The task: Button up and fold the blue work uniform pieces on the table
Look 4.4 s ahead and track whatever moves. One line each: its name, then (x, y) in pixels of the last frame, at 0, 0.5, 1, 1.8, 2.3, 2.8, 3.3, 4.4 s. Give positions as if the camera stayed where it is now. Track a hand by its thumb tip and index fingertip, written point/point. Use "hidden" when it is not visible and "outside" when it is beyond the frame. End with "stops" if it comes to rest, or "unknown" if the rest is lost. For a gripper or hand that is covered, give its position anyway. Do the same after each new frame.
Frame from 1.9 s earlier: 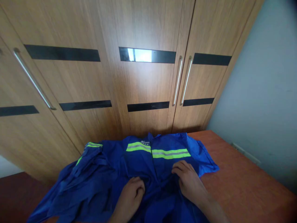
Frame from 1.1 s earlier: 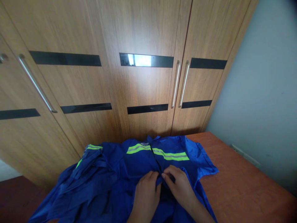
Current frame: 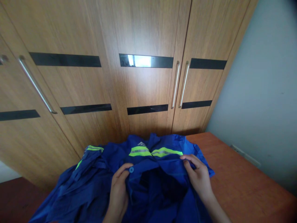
left hand: (132, 170)/(133, 167) (133, 184)/(137, 179) (158, 184)/(161, 179) (151, 179)/(159, 172) (151, 181)/(159, 181) (130, 173)/(134, 175) (135, 182)/(141, 176) (151, 171)/(159, 170)
right hand: (185, 161)/(180, 159) (177, 183)/(166, 179) (166, 179)/(162, 182) (166, 177)/(159, 177) (165, 176)/(159, 175) (189, 159)/(186, 156) (170, 171)/(165, 168) (164, 169)/(157, 163)

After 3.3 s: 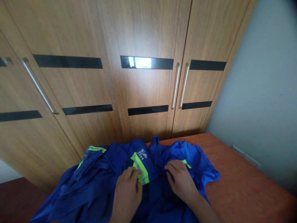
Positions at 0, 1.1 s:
left hand: (135, 182)/(142, 176) (152, 171)/(159, 171)
right hand: (171, 172)/(165, 168) (165, 169)/(158, 164)

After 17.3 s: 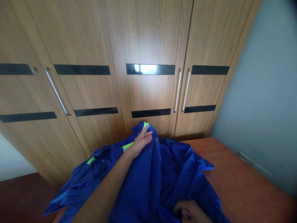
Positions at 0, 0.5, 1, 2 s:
blue work shirt with reflective stripes: (158, 178) (160, 182) (161, 182) (163, 183)
right hand: (180, 219)/(175, 219) (185, 192)/(183, 198) (153, 215)/(146, 197) (163, 210)/(158, 196)

